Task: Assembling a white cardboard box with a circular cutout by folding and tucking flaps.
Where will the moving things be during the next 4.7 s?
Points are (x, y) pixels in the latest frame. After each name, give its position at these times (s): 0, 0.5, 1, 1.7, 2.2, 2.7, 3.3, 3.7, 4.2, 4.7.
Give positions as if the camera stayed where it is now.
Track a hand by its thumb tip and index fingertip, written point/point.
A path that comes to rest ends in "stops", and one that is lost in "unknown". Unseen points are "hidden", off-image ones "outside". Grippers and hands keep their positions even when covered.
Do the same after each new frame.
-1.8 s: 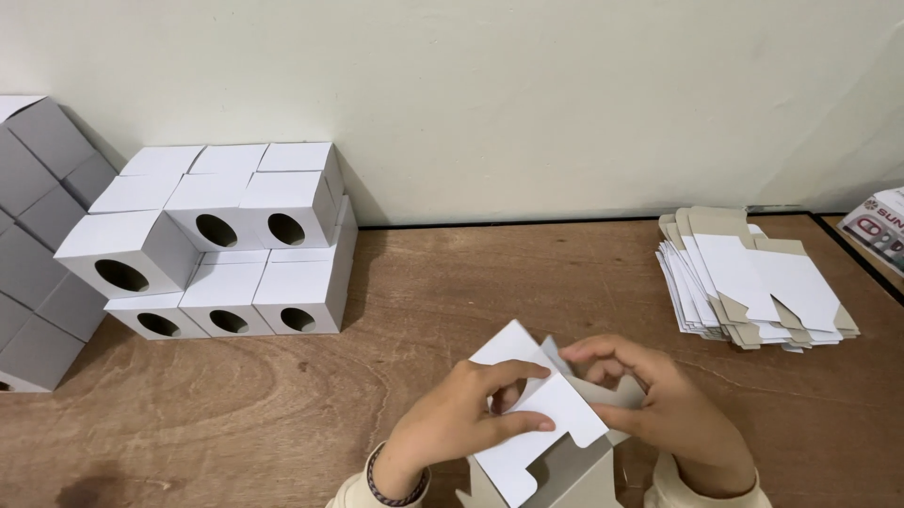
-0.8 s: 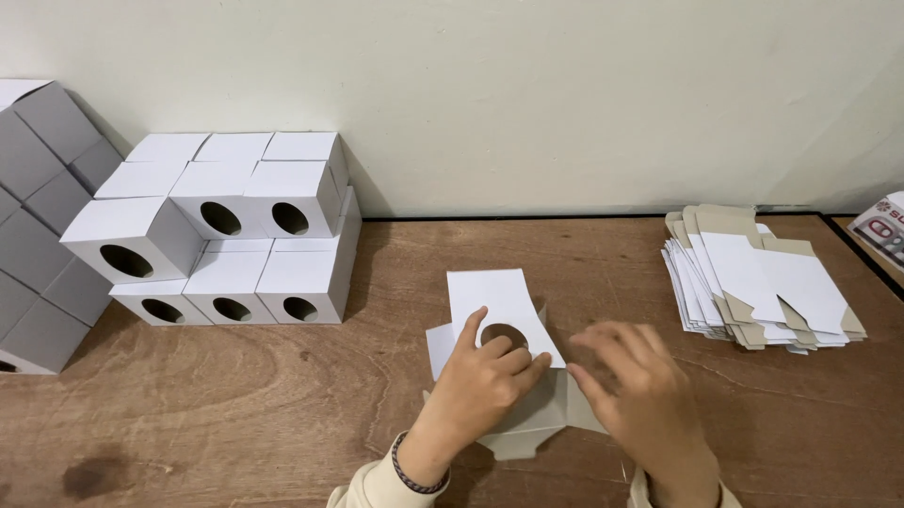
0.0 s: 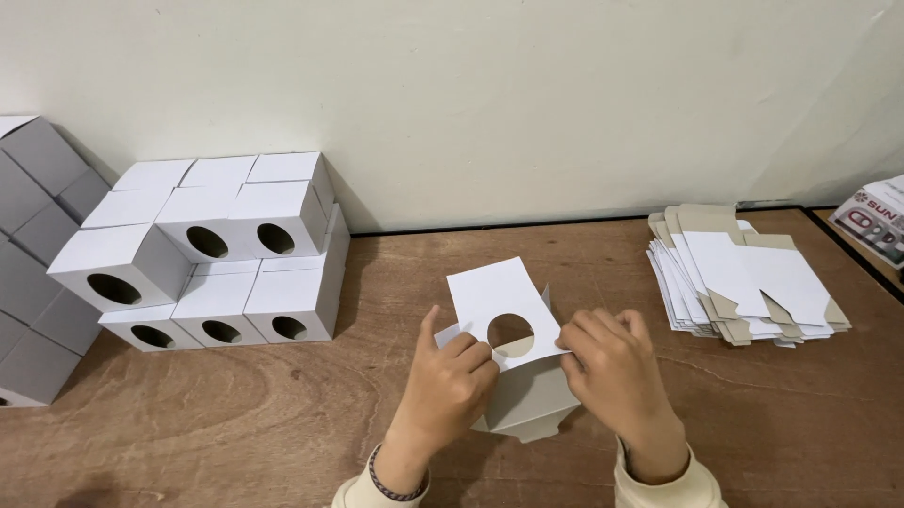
white cardboard box with circular cutout: (520, 360) (513, 348) (511, 365) (507, 380) (476, 350) (486, 352) (487, 354) (485, 356) (501, 360) (511, 353)
left hand: (478, 359)/(477, 381) (485, 357)/(483, 379) (491, 343)/(472, 306) (472, 339)/(465, 293) (478, 349)/(454, 295) (494, 359)/(457, 297) (487, 353)/(435, 294) (489, 355)/(443, 293) (505, 357)/(467, 300) (504, 363)/(478, 307)
right hand: (576, 347)/(567, 352) (568, 338)/(549, 360) (542, 343)/(593, 285) (548, 349)/(532, 350) (518, 353)/(502, 329) (518, 367)/(509, 345) (519, 363)/(512, 365) (513, 368)/(516, 357) (526, 365)/(530, 352) (546, 369)/(546, 321)

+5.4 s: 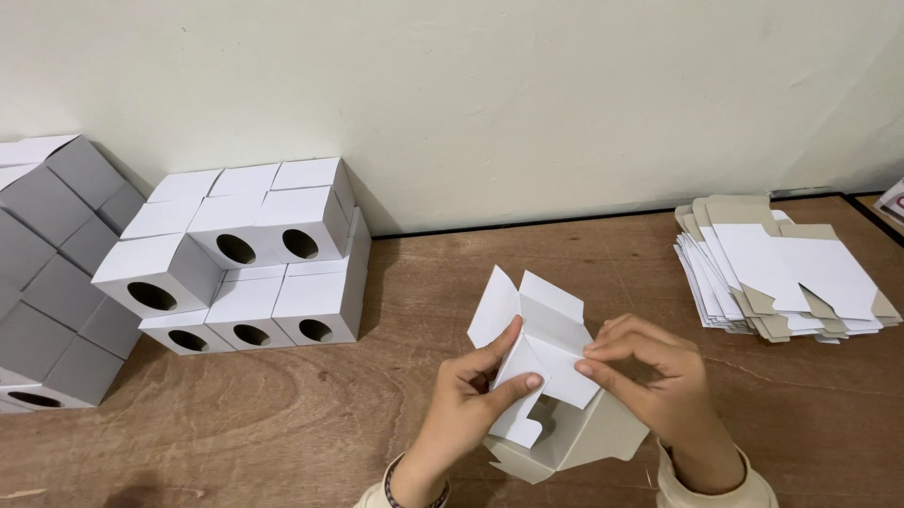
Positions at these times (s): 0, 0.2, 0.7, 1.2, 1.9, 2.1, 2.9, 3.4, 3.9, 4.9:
white cardboard box with circular cutout: (548, 378) (554, 389) (560, 396) (538, 369) (496, 348) (497, 353) (519, 358) (502, 352) (509, 354) (525, 362)
left hand: (537, 379)/(523, 322) (561, 394)/(550, 336) (569, 406)/(567, 351) (533, 376)/(518, 320) (463, 330)/(433, 292) (464, 330)/(438, 290) (513, 387)/(513, 355) (514, 382)/(514, 350) (525, 414)/(517, 352) (509, 408)/(518, 345)
right hand: (577, 372)/(584, 363) (571, 370)/(573, 361) (562, 369)/(570, 368) (570, 360)/(575, 359) (576, 411)/(548, 422) (545, 456)/(545, 424) (528, 444)/(549, 369) (528, 421)/(549, 369) (540, 427)/(570, 370) (522, 440)/(541, 413)

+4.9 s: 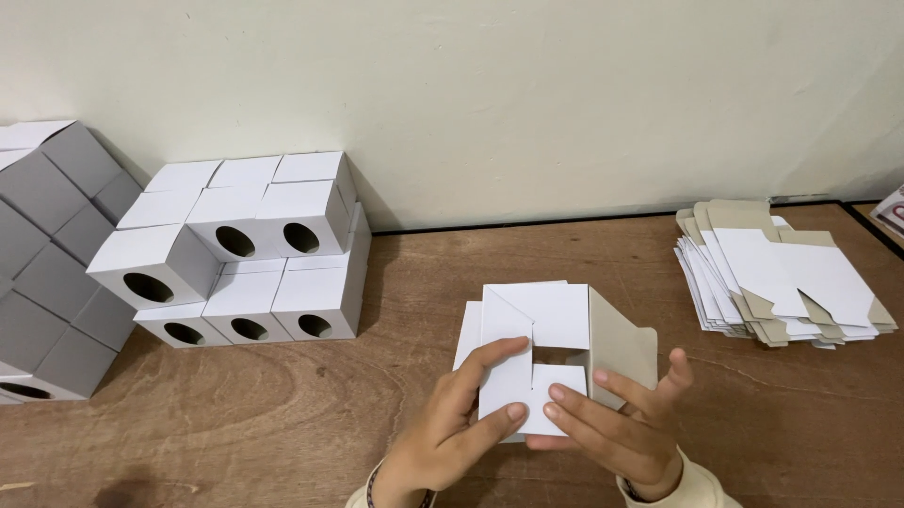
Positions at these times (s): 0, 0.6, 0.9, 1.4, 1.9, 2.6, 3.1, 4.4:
white cardboard box with circular cutout: (534, 360) (533, 369) (555, 381) (556, 349) (557, 352) (553, 350) (556, 357) (563, 357)
left hand: (520, 406)/(528, 343) (511, 431)/(487, 339) (524, 439)/(469, 311) (551, 399)/(523, 335) (549, 401)/(522, 334) (547, 399)/(517, 326) (531, 390)/(502, 323) (524, 382)/(518, 326)
right hand: (529, 438)/(549, 411) (659, 348)/(671, 324) (675, 421)/(673, 404) (596, 426)/(624, 397) (586, 399)/(618, 389) (571, 396)/(597, 377) (618, 366)/(631, 403) (631, 354)/(635, 394)

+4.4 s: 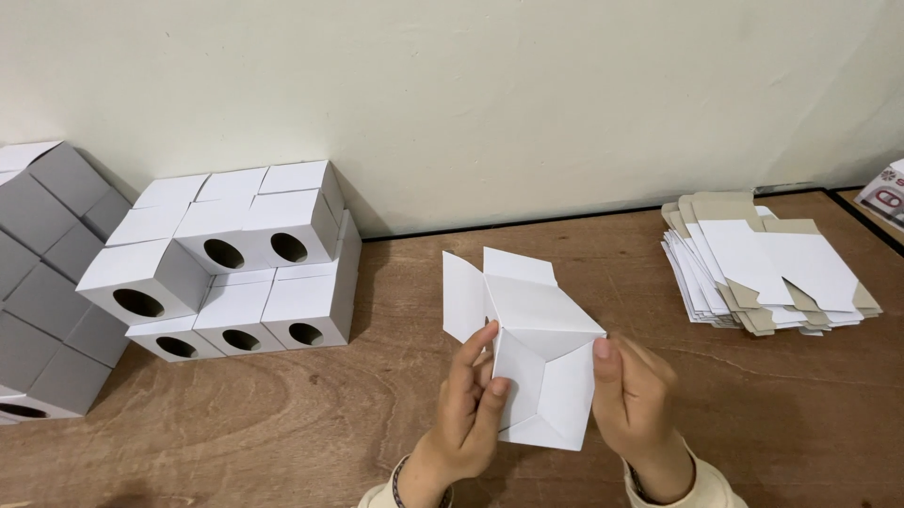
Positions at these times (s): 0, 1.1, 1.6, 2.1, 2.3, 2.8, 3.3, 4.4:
white cardboard box with circular cutout: (537, 356) (499, 336) (482, 332) (472, 331) (509, 332) (545, 303) (536, 339) (547, 429)
left hand: (499, 382)/(492, 326) (473, 377)/(459, 332) (453, 379)/(430, 336) (439, 405)/(396, 354) (472, 421)/(438, 365) (482, 409)/(445, 290) (490, 405)/(430, 319) (492, 486)/(509, 466)
right hand: (603, 350)/(610, 389) (561, 360)/(572, 387) (547, 370)/(555, 387) (579, 360)/(543, 332) (591, 358)/(572, 298) (573, 362)/(624, 298) (598, 407)/(705, 328) (648, 502)/(612, 449)

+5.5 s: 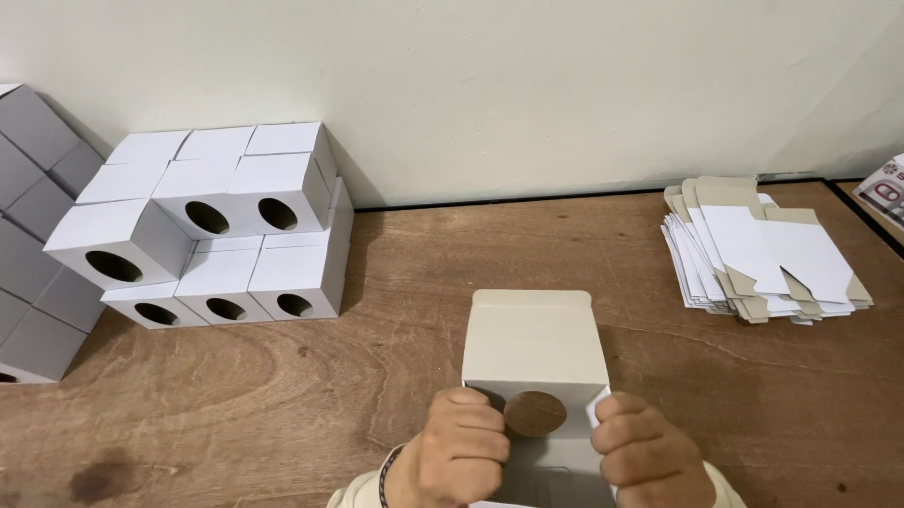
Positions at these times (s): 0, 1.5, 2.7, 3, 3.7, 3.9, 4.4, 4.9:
white cardboard box with circular cutout: (537, 435) (547, 448) (588, 384) (563, 367) (521, 336) (534, 350) (557, 405) (556, 416)
left hand: (498, 457)/(463, 478) (540, 491)/(497, 507) outside/(515, 352) (569, 449)/(500, 349) (528, 423)/(459, 345) (533, 436)/(482, 345) (552, 494)/(539, 376) (540, 495)/(541, 395)
right hand: (615, 482)/(634, 498) (577, 503)/(614, 501) (593, 503)/(604, 425) outside/(568, 407) (647, 313)/(639, 268) (665, 367)/(729, 292) (652, 506)/(623, 462) outside/(566, 426)

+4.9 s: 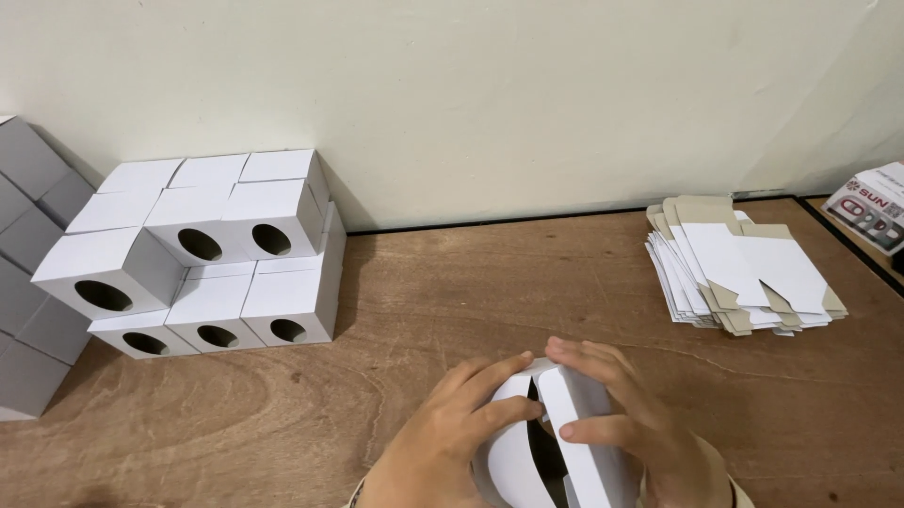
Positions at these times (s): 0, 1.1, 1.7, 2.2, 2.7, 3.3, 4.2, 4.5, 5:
white cardboard box with circular cutout: (554, 435) (553, 433) (551, 432) (545, 435) (546, 438) (527, 356) (561, 432) (560, 434) (545, 437)
left hand: outside/(538, 414) (550, 506)/(549, 403) (545, 507)/(540, 405) (540, 497)/(532, 409) (538, 504)/(546, 403) (553, 453)/(497, 350) (547, 487)/(548, 464) (541, 481)/(546, 459) outside/(544, 474)
right hand: outside/(563, 444) outside/(545, 421) outside/(553, 402) outside/(531, 382) outside/(523, 378) (564, 460)/(561, 346) (613, 473)/(597, 461) (620, 496)/(591, 455) (619, 493)/(589, 480)

